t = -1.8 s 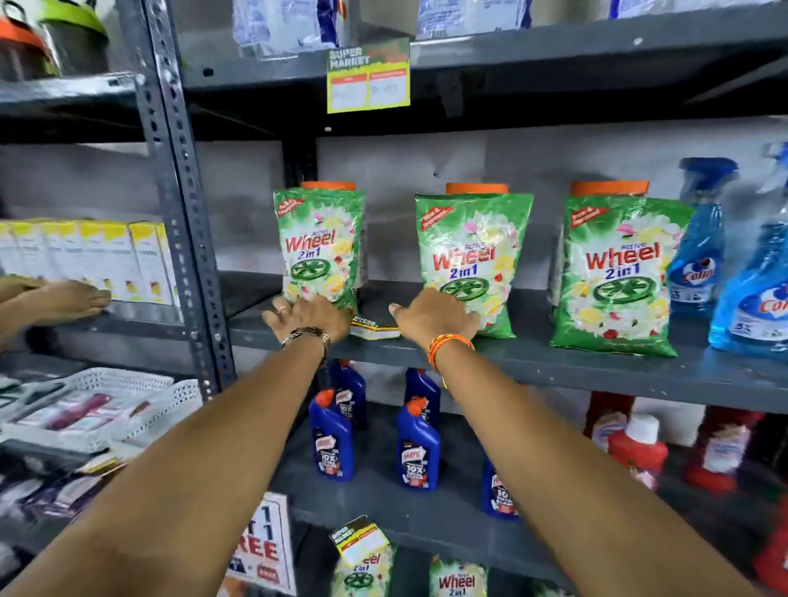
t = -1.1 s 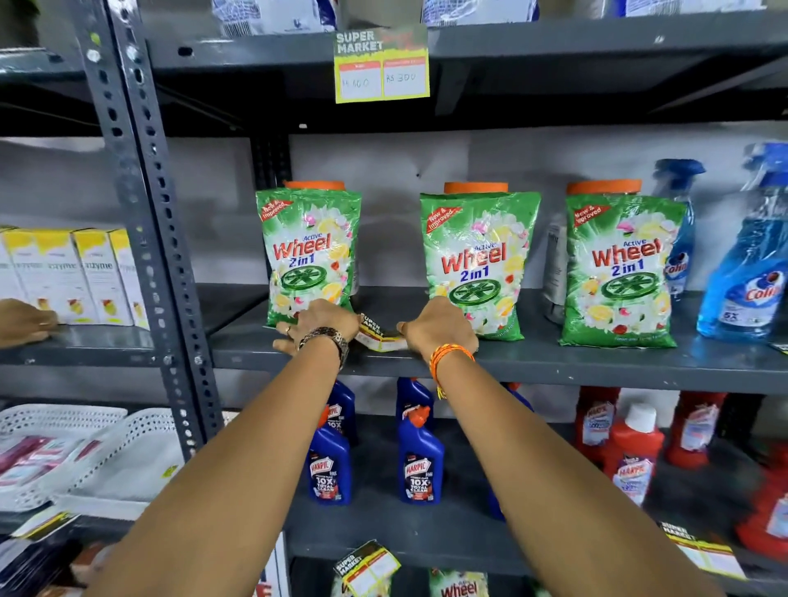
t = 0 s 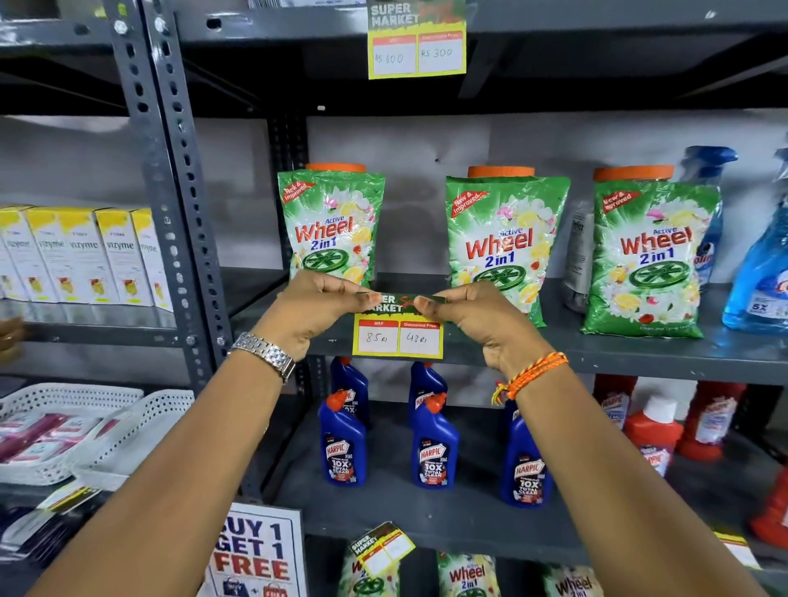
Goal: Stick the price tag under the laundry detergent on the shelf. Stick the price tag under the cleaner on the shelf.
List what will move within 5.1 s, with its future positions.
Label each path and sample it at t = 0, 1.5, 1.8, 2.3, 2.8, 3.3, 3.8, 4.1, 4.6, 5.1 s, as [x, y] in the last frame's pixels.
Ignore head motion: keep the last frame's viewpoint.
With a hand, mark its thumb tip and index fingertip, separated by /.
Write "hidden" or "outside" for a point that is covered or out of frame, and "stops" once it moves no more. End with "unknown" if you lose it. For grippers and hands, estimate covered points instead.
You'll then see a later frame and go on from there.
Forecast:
yellow supermarket price tag: [398, 327] [377, 364] [378, 364] [379, 363] [377, 364] [377, 364] [342, 368] [342, 368] hidden hidden
left hand: [378, 298]/[373, 297] [353, 340]/[349, 337] [353, 342]/[346, 340] [357, 345]/[323, 348] [318, 353]/[307, 324] [315, 351]/[305, 327] [447, 351]/[434, 315] [617, 357]/[587, 324] outside/[764, 346] outside/[779, 324]
right hand: [417, 303]/[420, 311] [396, 344]/[406, 350] [399, 346]/[406, 352] [395, 351]/[424, 363] [360, 348]/[369, 338] [368, 348]/[377, 335] [559, 343]/[556, 332] outside outside outside

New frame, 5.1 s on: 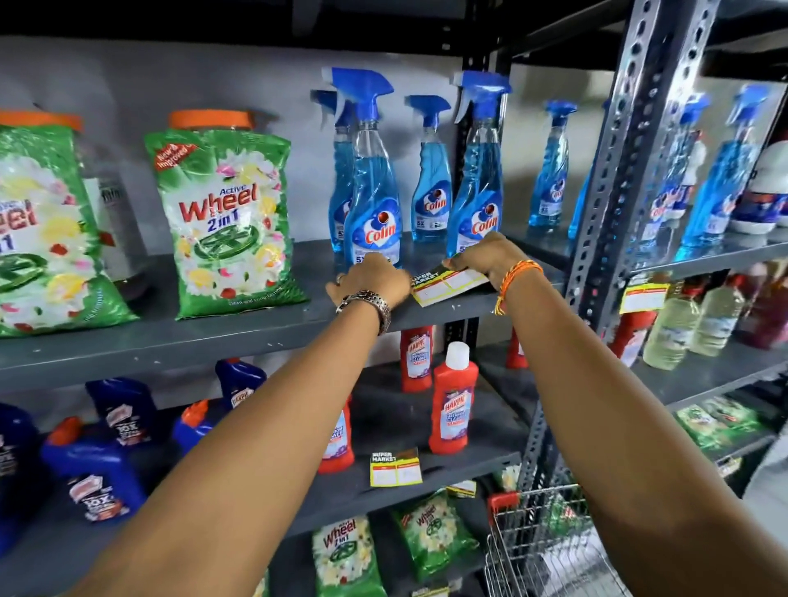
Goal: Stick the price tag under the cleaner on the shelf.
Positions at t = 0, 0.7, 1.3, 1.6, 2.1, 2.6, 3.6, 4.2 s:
yellow supermarket price tag: [446, 283] [448, 271] [441, 353] [442, 339] [448, 333] stops
left hand: [399, 275]/[382, 272] [423, 252]/[410, 253] [406, 334]/[406, 337] [405, 323]/[408, 322] [408, 308]/[415, 311] [408, 313]/[404, 315] [359, 324]/[347, 301] [359, 327]/[350, 298]
right hand: [441, 267]/[463, 256] [461, 248]/[458, 247] [458, 323]/[463, 323] [458, 312]/[462, 306] [459, 304]/[465, 306] [475, 303]/[470, 299] [435, 318]/[444, 294] [467, 305]/[477, 286]

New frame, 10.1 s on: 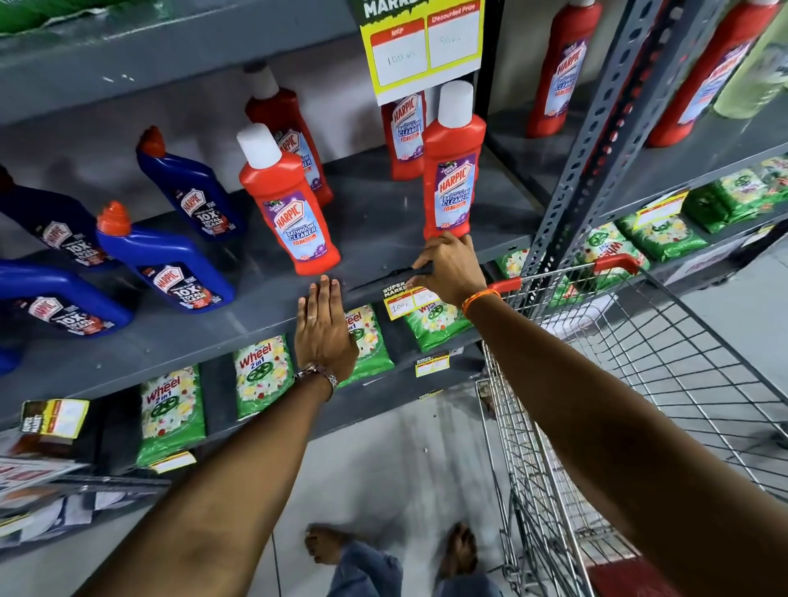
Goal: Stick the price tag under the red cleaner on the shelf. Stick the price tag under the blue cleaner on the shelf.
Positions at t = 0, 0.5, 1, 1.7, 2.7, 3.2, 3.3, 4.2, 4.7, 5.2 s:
yellow supermarket price tag: [409, 297] [409, 298] [462, 277] stops
left hand: [345, 338]/[331, 287] [343, 341]/[333, 288] [278, 361]/[254, 310] outside/[0, 449] [29, 434]/[31, 433] [8, 432]/[6, 429] [3, 435]/[9, 427] [16, 424]/[14, 423] [12, 428]/[12, 422] [8, 429]/[11, 427]
right hand: [407, 285]/[417, 267] [408, 285]/[420, 276] [379, 282]/[382, 278] [55, 400]/[70, 365] [37, 404]/[41, 405] [57, 408]/[61, 405] [61, 406]/[65, 407] [70, 406]/[77, 403] [73, 407]/[77, 406] [73, 404]/[88, 406]

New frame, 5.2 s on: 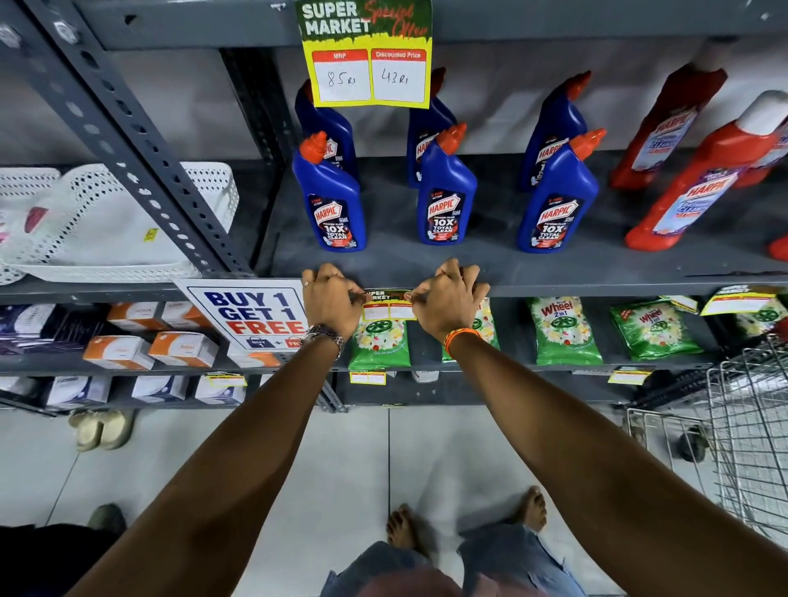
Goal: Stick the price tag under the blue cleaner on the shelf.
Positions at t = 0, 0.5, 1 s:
left hand: [360, 298]/[357, 297] [356, 301]/[351, 302] [334, 317]/[340, 280]
right hand: [425, 296]/[426, 302] [422, 298]/[423, 299] [407, 288]/[414, 278]

